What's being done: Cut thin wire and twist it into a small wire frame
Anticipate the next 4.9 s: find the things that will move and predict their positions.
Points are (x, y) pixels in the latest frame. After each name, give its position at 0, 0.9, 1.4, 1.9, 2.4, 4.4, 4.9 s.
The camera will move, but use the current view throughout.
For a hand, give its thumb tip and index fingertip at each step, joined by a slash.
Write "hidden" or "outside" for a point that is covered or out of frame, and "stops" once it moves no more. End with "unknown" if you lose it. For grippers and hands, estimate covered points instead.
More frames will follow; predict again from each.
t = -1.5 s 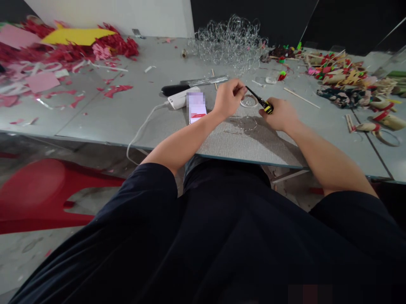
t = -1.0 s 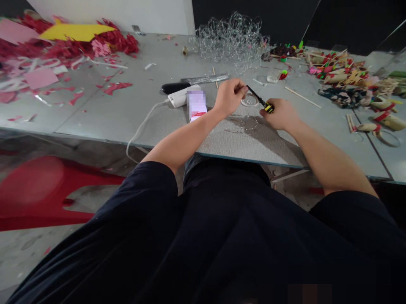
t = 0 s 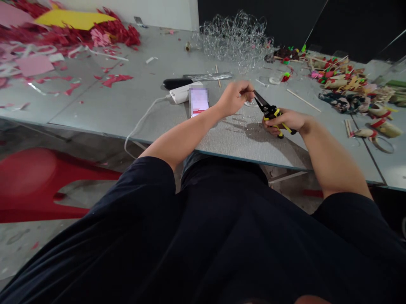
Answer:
black and yellow pliers: (272, 113) (271, 117) (270, 112) (270, 108) (272, 106) stops
small thin wire frame: (250, 113) (248, 112) (250, 113) (247, 108) (245, 103) stops
left hand: (262, 93)/(248, 99) (261, 87)/(245, 93) (260, 91)/(248, 97) (249, 82)/(244, 91) (246, 75)/(242, 86) (245, 72)/(240, 85) (250, 69)/(238, 82)
right hand: (264, 126)/(272, 124) (267, 130)/(268, 132) (261, 123)/(266, 124) (257, 116)/(267, 118) (256, 111)/(269, 114) stops

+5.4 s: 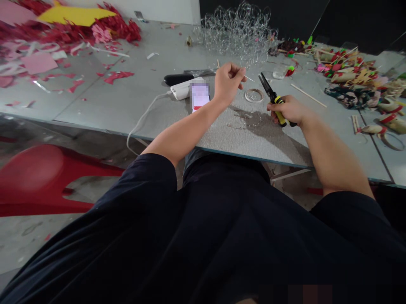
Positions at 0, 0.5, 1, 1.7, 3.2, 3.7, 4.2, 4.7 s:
small thin wire frame: (247, 99) (248, 103) (248, 103) (246, 99) (249, 103) (250, 105) stops
left hand: (246, 67)/(239, 77) (248, 75)/(243, 82) (257, 74)/(244, 83) (248, 68)/(242, 79) (251, 71)/(242, 80) (250, 74)/(245, 82) (252, 81)/(248, 89) (254, 81)/(248, 89)

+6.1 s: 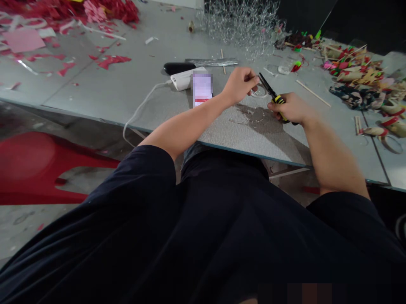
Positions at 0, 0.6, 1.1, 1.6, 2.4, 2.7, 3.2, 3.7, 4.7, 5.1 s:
left hand: (257, 81)/(253, 86) (263, 79)/(255, 86) (259, 80)/(253, 85) (259, 79)/(254, 85) (258, 80)/(254, 86) (261, 81)/(255, 87) (264, 81)/(260, 89) (268, 83)/(265, 88) (270, 88)/(263, 93) (266, 85)/(258, 93)

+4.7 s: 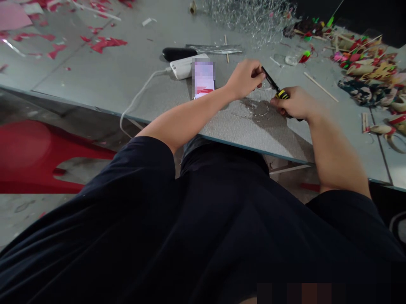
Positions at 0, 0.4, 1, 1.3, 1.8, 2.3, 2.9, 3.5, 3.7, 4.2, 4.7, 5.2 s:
black and yellow pliers: (281, 94) (281, 94) (281, 94) (281, 94) (281, 94) (280, 95) (280, 95) (280, 94) (281, 94) (295, 84) (301, 79) (302, 78)
left hand: (276, 79)/(269, 85) (272, 76)/(263, 85) (264, 77)/(258, 82) (263, 77)/(258, 82) (262, 80)/(257, 84) (262, 80)/(258, 86) (260, 82)/(255, 85) (262, 81)/(257, 86) (262, 79)/(259, 84) (265, 75)/(264, 79) (262, 86)/(264, 87) (260, 95)/(260, 97)
right hand: (270, 103)/(279, 107) (270, 104)/(280, 106) (271, 104)/(280, 107) (271, 104)/(280, 107) (270, 104)/(279, 107) (270, 104)/(279, 107) (269, 105)/(279, 107) (270, 105)/(279, 107) (270, 104)/(279, 106) (279, 88)/(288, 91) (287, 75)/(291, 87) (288, 73)/(292, 87)

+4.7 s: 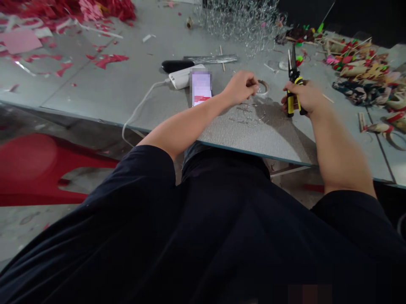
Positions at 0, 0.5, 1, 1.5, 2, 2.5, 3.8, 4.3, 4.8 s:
small thin wire frame: (256, 104) (254, 108) (253, 108) (250, 108) (251, 110) (252, 108) (248, 103) stops
left hand: (257, 91)/(259, 92) (256, 100)/(256, 102) (256, 101)/(256, 103) (248, 103)/(247, 102) (244, 106)/(244, 105) (249, 92)/(244, 92) (243, 74)/(247, 76) unknown
right hand: (281, 79)/(286, 90) (282, 78)/(286, 90) (281, 73)/(286, 90) (281, 78)/(286, 90) (285, 87)/(285, 91) (285, 87)/(285, 91) (275, 89)/(284, 93) stops

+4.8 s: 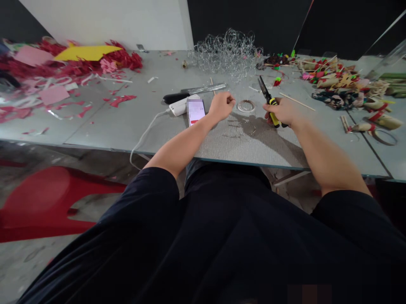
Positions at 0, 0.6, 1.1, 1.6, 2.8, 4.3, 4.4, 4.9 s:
black and yellow pliers: (270, 102) (273, 101) (273, 100) (270, 101) (265, 108) (294, 112) stops
small thin wire frame: (239, 121) (235, 121) (233, 119) (231, 122) (237, 115) (239, 114) stops
left hand: (232, 104)/(235, 105) (234, 105)/(237, 107) (239, 100)/(230, 103) (243, 111)/(240, 107) (246, 100)/(241, 99) (246, 97)/(242, 98) (248, 96)/(243, 98) (243, 92)/(242, 97)
right hand: (259, 106)/(267, 109) (261, 105)/(269, 107) (260, 104)/(269, 106) (258, 107)/(266, 108) (256, 117)/(259, 108) (264, 101)/(267, 105) (257, 105)/(262, 111) (255, 100)/(264, 111)

